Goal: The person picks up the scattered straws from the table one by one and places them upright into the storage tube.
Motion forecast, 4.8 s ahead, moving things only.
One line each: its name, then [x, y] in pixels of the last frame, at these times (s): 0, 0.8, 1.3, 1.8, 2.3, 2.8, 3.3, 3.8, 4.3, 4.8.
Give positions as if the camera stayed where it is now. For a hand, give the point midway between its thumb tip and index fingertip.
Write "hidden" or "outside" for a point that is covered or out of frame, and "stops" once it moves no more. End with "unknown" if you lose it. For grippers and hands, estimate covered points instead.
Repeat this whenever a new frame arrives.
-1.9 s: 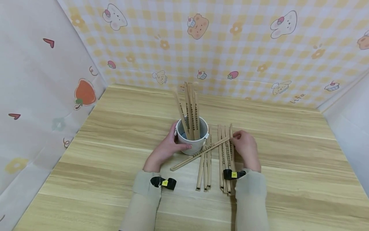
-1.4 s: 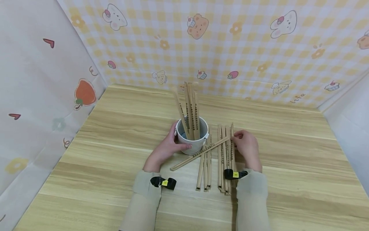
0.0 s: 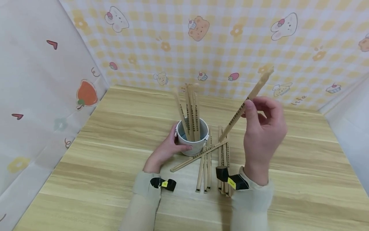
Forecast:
brown paper-wrapped straw: [244, 107] [223, 105] [208, 112] [204, 115] [202, 115] stops
right hand: [249, 99] [229, 97] [211, 100] [205, 105] [202, 107] [202, 110] [218, 112] [231, 117] [230, 127] [227, 138]

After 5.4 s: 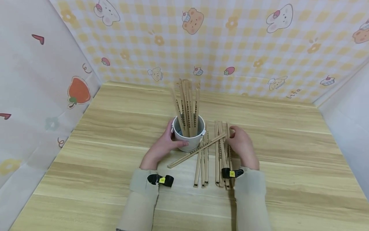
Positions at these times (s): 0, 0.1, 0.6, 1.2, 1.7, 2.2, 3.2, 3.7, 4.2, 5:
brown paper-wrapped straw: [229, 154] [229, 154] [231, 153] [231, 138] [229, 118] [233, 98] [214, 100] [204, 106] [199, 109] [195, 110]
right hand: [228, 133] [229, 134] [231, 134] [232, 124] [233, 108] [235, 94] [213, 95] [203, 101] [199, 106] [199, 109]

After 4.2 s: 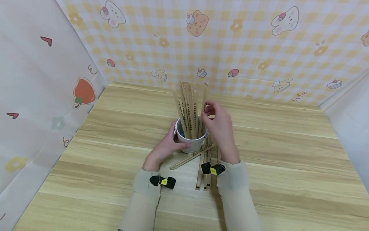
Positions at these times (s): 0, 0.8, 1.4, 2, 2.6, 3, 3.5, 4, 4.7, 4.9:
brown paper-wrapped straw: [230, 158] [230, 158] [230, 158] [230, 158] [231, 156] [232, 156] [233, 156] [233, 155] [240, 142] [241, 132]
right hand: [202, 108] [202, 111] [223, 114] [230, 125] [231, 137] [233, 139] [234, 144] [232, 144] [240, 129] [242, 124]

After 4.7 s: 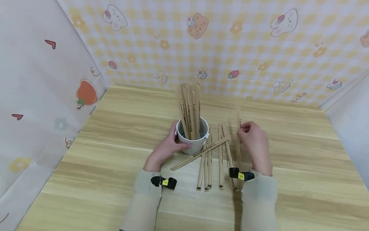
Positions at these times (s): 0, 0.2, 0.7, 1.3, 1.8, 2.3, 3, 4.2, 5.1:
brown paper-wrapped straw: [240, 142] [241, 132] [243, 108] [237, 94] [219, 100] [208, 106] [203, 109] [199, 112] [199, 112]
right hand: [240, 130] [242, 125] [244, 108] [233, 96] [217, 98] [207, 103] [202, 108] [214, 106] [226, 119]

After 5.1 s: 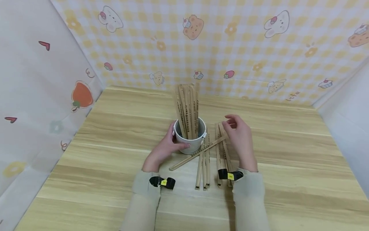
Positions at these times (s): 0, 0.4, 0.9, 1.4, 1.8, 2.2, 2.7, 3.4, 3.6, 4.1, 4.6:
brown paper-wrapped straw: [227, 155] [227, 155] [227, 155] [226, 155] [226, 155] [232, 146] [231, 123] [234, 98] [227, 99] [217, 103] [207, 108]
right hand: [223, 119] [224, 129] [223, 137] [223, 136] [224, 136] [231, 130] [231, 114] [229, 99] [224, 99] [216, 99] [207, 103]

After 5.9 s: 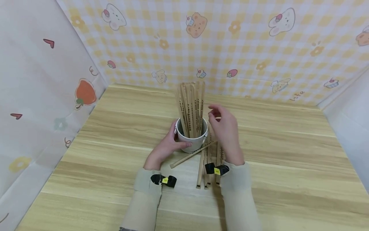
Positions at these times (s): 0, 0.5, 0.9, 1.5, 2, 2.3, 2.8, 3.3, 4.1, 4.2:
brown paper-wrapped straw: [199, 151] [199, 151] [199, 151] [199, 151] [198, 151] [198, 152] [199, 152] [200, 150] [217, 136] [217, 134]
right hand: [208, 110] [213, 120] [217, 125] [223, 132] [220, 134] [218, 133] [217, 134] [217, 126] [231, 112] [234, 109]

